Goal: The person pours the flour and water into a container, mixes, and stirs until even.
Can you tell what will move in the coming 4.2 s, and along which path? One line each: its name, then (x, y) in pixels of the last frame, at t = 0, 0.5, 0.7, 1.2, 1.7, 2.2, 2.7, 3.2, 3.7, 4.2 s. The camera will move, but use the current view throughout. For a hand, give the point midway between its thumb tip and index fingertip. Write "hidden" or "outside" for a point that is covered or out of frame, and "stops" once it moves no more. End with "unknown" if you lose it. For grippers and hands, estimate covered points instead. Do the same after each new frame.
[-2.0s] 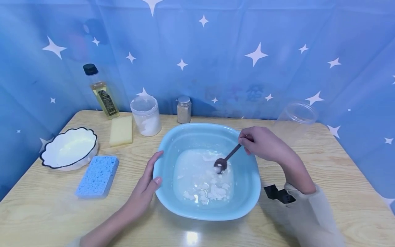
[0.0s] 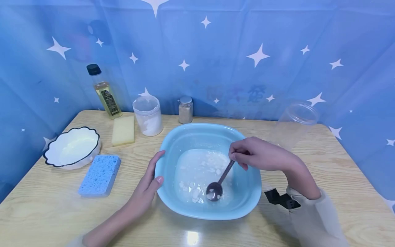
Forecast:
dark brown long-handled spoon: (224, 176) (208, 174) (210, 165) (199, 177) (215, 150) (195, 164) (226, 152) (228, 181) (198, 174) (220, 150)
right hand: (237, 161) (221, 159) (225, 153) (213, 163) (229, 143) (211, 153) (240, 144) (240, 166) (211, 159) (233, 142)

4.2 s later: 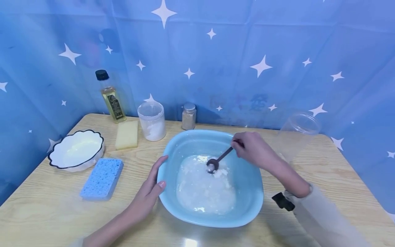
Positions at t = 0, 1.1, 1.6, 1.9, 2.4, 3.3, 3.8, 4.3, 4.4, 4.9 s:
dark brown long-handled spoon: (223, 156) (221, 167) (214, 174) (232, 172) (222, 165) (234, 173) (219, 162) (212, 180) (210, 172) (216, 179)
right hand: (236, 148) (235, 157) (230, 162) (245, 163) (237, 156) (247, 161) (235, 153) (229, 165) (227, 160) (232, 165)

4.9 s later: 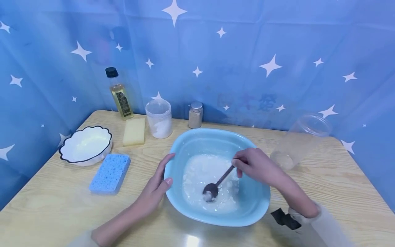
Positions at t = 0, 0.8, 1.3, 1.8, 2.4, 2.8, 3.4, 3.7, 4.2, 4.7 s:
dark brown long-handled spoon: (222, 178) (207, 162) (203, 159) (209, 150) (215, 146) (220, 148) (218, 147) (231, 149) stops
right hand: (239, 165) (224, 151) (217, 151) (225, 142) (229, 139) (235, 142) (234, 141) (245, 142) stops

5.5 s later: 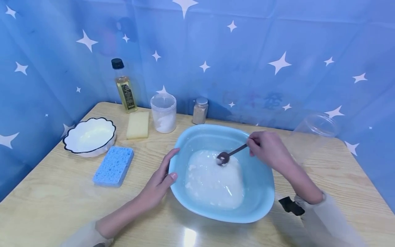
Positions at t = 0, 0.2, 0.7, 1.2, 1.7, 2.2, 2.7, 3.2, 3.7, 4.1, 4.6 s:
dark brown long-handled spoon: (235, 152) (245, 151) (230, 157) (226, 162) (226, 159) (234, 159) (222, 156) (242, 148) (214, 147) (243, 153) (228, 183)
right hand: (251, 144) (259, 143) (248, 149) (245, 152) (243, 150) (252, 150) (242, 147) (259, 142) (231, 141) (258, 146) (245, 170)

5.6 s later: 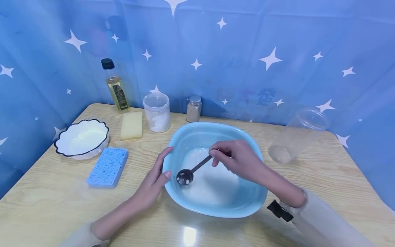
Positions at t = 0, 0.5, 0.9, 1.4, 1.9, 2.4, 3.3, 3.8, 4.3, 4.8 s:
dark brown long-handled spoon: (198, 166) (209, 155) (232, 148) (235, 149) (204, 165) (230, 169) (217, 158) (217, 159) (217, 173) (208, 144)
right hand: (215, 157) (226, 146) (248, 142) (252, 141) (223, 153) (246, 158) (235, 152) (236, 151) (235, 160) (225, 138)

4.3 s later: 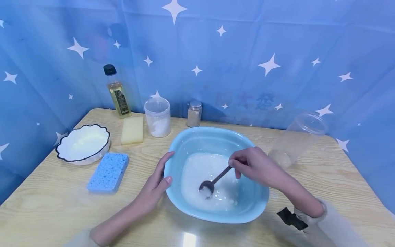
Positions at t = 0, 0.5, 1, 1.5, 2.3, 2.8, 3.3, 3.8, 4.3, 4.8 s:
dark brown long-handled spoon: (218, 177) (209, 148) (241, 153) (237, 183) (229, 175) (206, 172) (235, 155) (223, 150) (233, 148) (237, 155)
right hand: (236, 164) (225, 142) (256, 147) (251, 165) (242, 163) (224, 159) (249, 146) (239, 145) (251, 143) (255, 148)

